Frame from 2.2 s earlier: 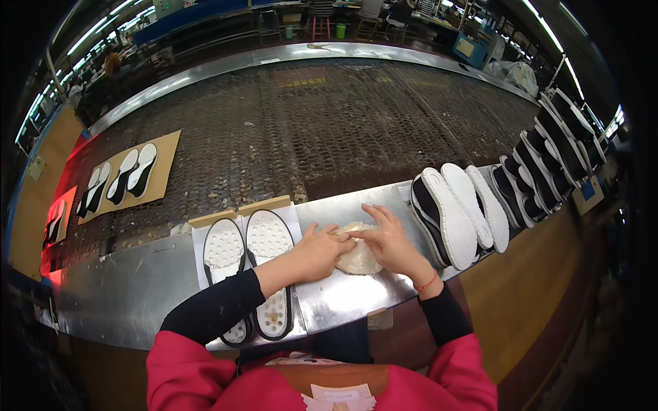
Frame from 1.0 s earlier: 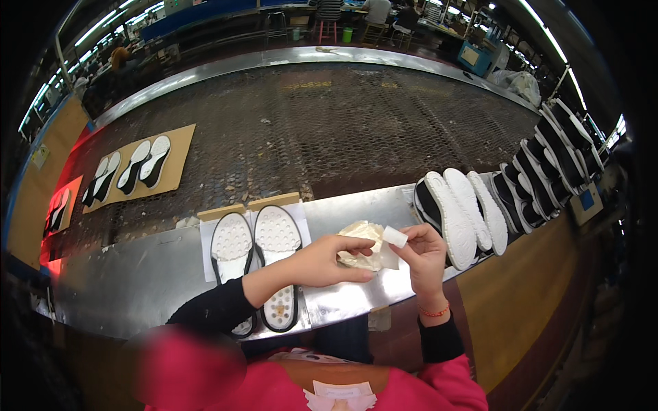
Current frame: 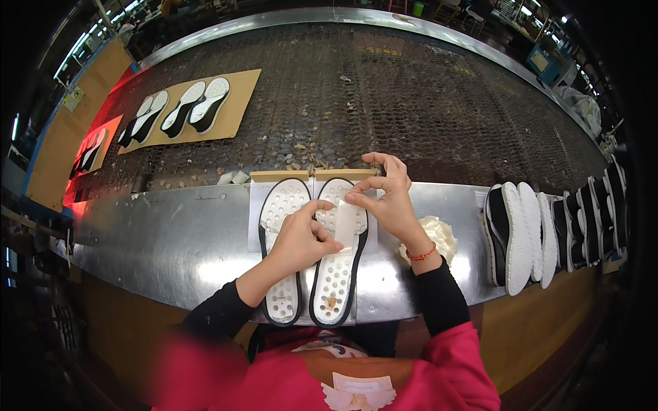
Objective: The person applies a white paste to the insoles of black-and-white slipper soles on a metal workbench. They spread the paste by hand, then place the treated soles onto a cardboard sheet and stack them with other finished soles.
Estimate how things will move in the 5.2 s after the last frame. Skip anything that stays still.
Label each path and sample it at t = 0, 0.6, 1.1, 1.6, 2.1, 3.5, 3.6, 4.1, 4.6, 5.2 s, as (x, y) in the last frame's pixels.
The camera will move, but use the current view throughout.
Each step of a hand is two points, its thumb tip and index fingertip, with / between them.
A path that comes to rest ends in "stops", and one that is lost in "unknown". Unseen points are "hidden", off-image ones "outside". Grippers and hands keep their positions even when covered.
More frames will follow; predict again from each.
translucent tape strip: (345, 224) (340, 224) (334, 224) (326, 222) (326, 222) (326, 222) (326, 222) (326, 222) hidden hidden
translucent tape strip: hidden hidden hidden hidden hidden hidden (425, 238) (482, 305) (267, 232) (255, 221)
left hand: (341, 247)/(330, 213) (334, 237)/(332, 194) (339, 336)/(357, 262) (332, 327)/(351, 267) (321, 327)/(336, 293) (391, 294)/(399, 252) (390, 294)/(398, 253) (398, 298)/(407, 255) (282, 251)/(284, 245) (269, 246)/(264, 225)
right hand: (346, 201)/(353, 195) (342, 204)/(347, 198) (337, 203)/(343, 200) (345, 187)/(354, 156) (333, 256)/(322, 235) (419, 229)/(421, 227) (425, 231)/(426, 230) (475, 279)/(485, 269) (294, 204)/(298, 196) (276, 199)/(282, 195)

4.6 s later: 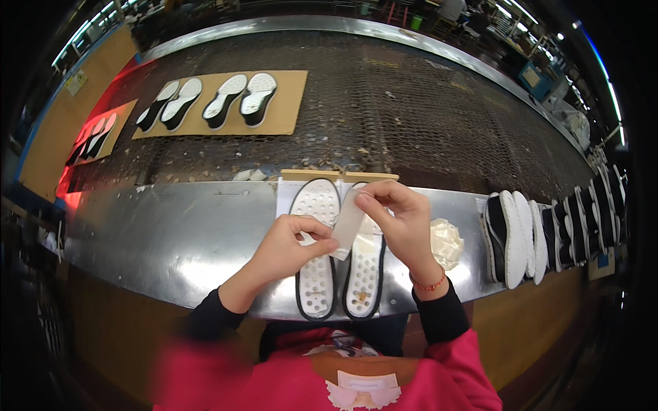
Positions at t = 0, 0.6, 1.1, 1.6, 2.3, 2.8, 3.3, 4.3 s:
black-and-white slipper sole: (316, 249) (316, 249) (316, 249) (316, 249) (316, 249) (316, 249) (316, 249) (355, 240)
black-and-white slipper sole: (366, 251) (366, 251) (366, 251) (366, 251) (366, 251) (366, 251) (366, 251) (439, 300)
translucent tape strip: (347, 224) (310, 216) (307, 219) (304, 217) (300, 219) (300, 219) (300, 219) (382, 216)
left hand: (333, 246)/(331, 242) (310, 243)/(302, 223) (306, 246)/(298, 223) (318, 293)/(321, 251) (303, 259)/(311, 235) (298, 236)/(315, 221) (286, 264)/(304, 250) (349, 279)/(339, 243)
right hand: (357, 201)/(358, 195) (318, 198)/(324, 194) (317, 201)/(322, 197) (314, 199)/(323, 196) (324, 204)/(333, 184) (310, 328)/(282, 286) (306, 324)/(279, 285) (475, 254)/(494, 232)

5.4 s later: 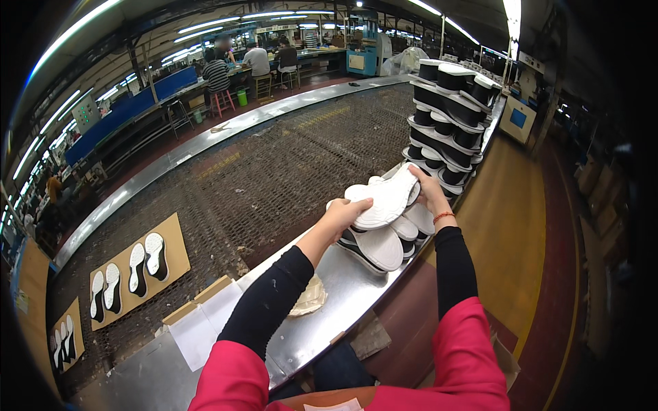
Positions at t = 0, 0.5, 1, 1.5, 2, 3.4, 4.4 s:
black-and-white slipper sole: (387, 199) (375, 206) stops
black-and-white slipper sole: (137, 269) (137, 269) (139, 264) (141, 268) (193, 363) (203, 365) (203, 365)
black-and-white slipper sole: (155, 256) (155, 256) (155, 256) (157, 256) (227, 354) (238, 346) (238, 346)
left hand: (370, 201)/(363, 207) (348, 216)/(329, 201) (153, 263)/(148, 272) (149, 260)/(147, 263) (219, 377)/(217, 387) (286, 315)/(288, 279) (291, 299)/(311, 282)
right hand: (410, 166)/(405, 175) (404, 177)/(405, 179) (433, 212)/(435, 199) (409, 262)/(407, 255) (276, 410)/(257, 367) (313, 287)/(311, 283) (288, 361)/(287, 357)

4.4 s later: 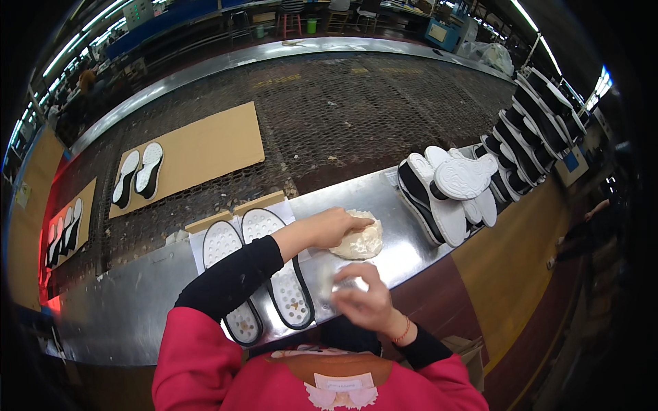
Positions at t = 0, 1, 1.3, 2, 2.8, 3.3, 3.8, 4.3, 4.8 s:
translucent tape strip: (334, 288) (273, 235) (272, 243) (269, 245) (259, 249) stops
left hand: (348, 234)/(373, 222) (276, 262)/(264, 243) (277, 266)/(256, 240) (312, 314)/(291, 261) (309, 337)/(295, 273) (308, 340)/(293, 285) (307, 342)/(288, 292) (344, 273)/(334, 236) (336, 272)/(331, 238)
right hand: (336, 300)/(339, 295) (269, 215)/(273, 208) (266, 224)/(270, 215) (262, 229)/(268, 219) (252, 210)/(265, 175) (272, 256)/(258, 247) (293, 280)/(280, 276) (345, 220)/(339, 213) (355, 235)/(356, 231)

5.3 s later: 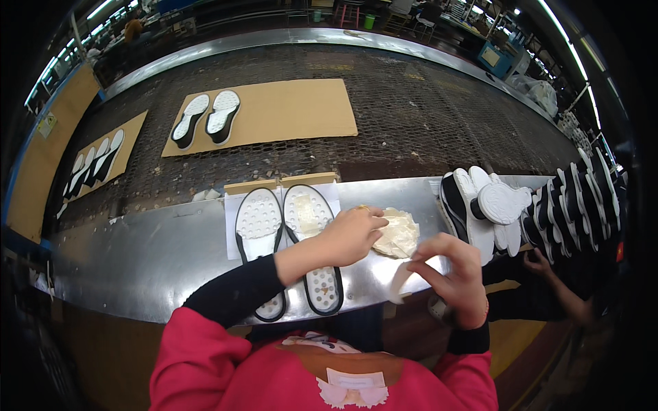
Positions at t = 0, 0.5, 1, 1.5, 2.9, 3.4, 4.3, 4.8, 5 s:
black-and-white slipper sole: (261, 252) (261, 252) (261, 252) (261, 252) (261, 252) (261, 252) (261, 252) (262, 257) (292, 254)
black-and-white slipper sole: (315, 248) (315, 248) (315, 248) (315, 248) (315, 248) (315, 248) (315, 248) (361, 253) (373, 275)
translucent tape strip: (402, 277) (261, 224) (254, 226) (246, 227) (230, 234) (230, 234) (230, 234) (259, 232) (299, 229)
left hand: (378, 240)/(384, 225) (272, 246)/(270, 244) (263, 248)/(258, 234) (257, 253)/(248, 228) (248, 235)/(261, 217) (242, 261)/(258, 242) (224, 285)/(213, 244) (261, 297)/(229, 255) (284, 286)/(264, 244)
right hand: (411, 267)/(418, 253) (275, 202)/(274, 197) (264, 203)/(270, 195) (261, 208)/(266, 202) (270, 329)/(238, 296) (268, 327)/(234, 298) (259, 335)/(228, 299) (371, 275)/(423, 245) (403, 243)/(425, 220)

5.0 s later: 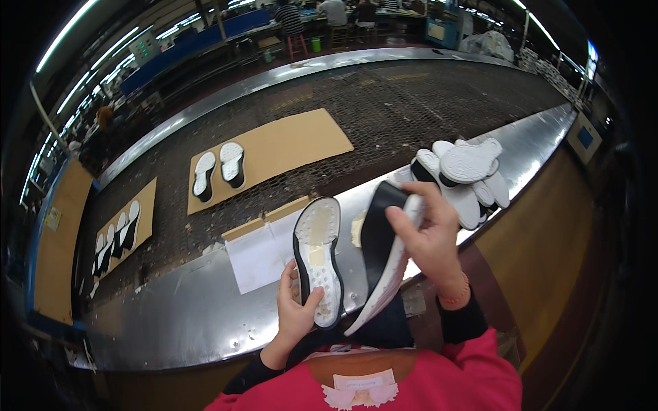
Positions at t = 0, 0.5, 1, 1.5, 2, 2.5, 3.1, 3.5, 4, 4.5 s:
black-and-white slipper sole: (319, 263) (396, 253) hidden hidden hidden hidden hidden hidden hidden hidden
black-and-white slipper sole: (387, 252) (405, 259) (483, 202) (480, 192) (484, 188) stops
black-and-white slipper sole: (204, 176) (204, 176) (204, 176) (204, 176) (204, 176) (203, 173) (221, 169) (224, 167) (222, 290) (240, 293)
black-and-white slipper sole: (232, 164) (232, 164) (232, 164) (232, 164) (232, 164) (232, 164) (244, 162) (244, 156) (257, 298) (278, 280)
brown cardboard sheet: (267, 155) (267, 155) (267, 155) (267, 155) (267, 155) (267, 155) (273, 155) (281, 118) (606, 163) (536, 406)
left hand: (320, 288)/(294, 261) (389, 308)/(358, 237) (461, 138)/(446, 119) (446, 162)/(443, 153) (443, 150)/(436, 143) (220, 169)/(211, 179) (238, 166)/(232, 171) (231, 162)/(227, 170) (237, 321)/(226, 328) (267, 306)/(252, 296)
right hand: (393, 212)/(404, 192) (415, 205)/(424, 190) (482, 215)/(502, 181) (487, 178)/(498, 207) (500, 180)/(508, 196) (511, 220)/(512, 209) (322, 152)/(331, 158) (289, 120)/(287, 122) unknown

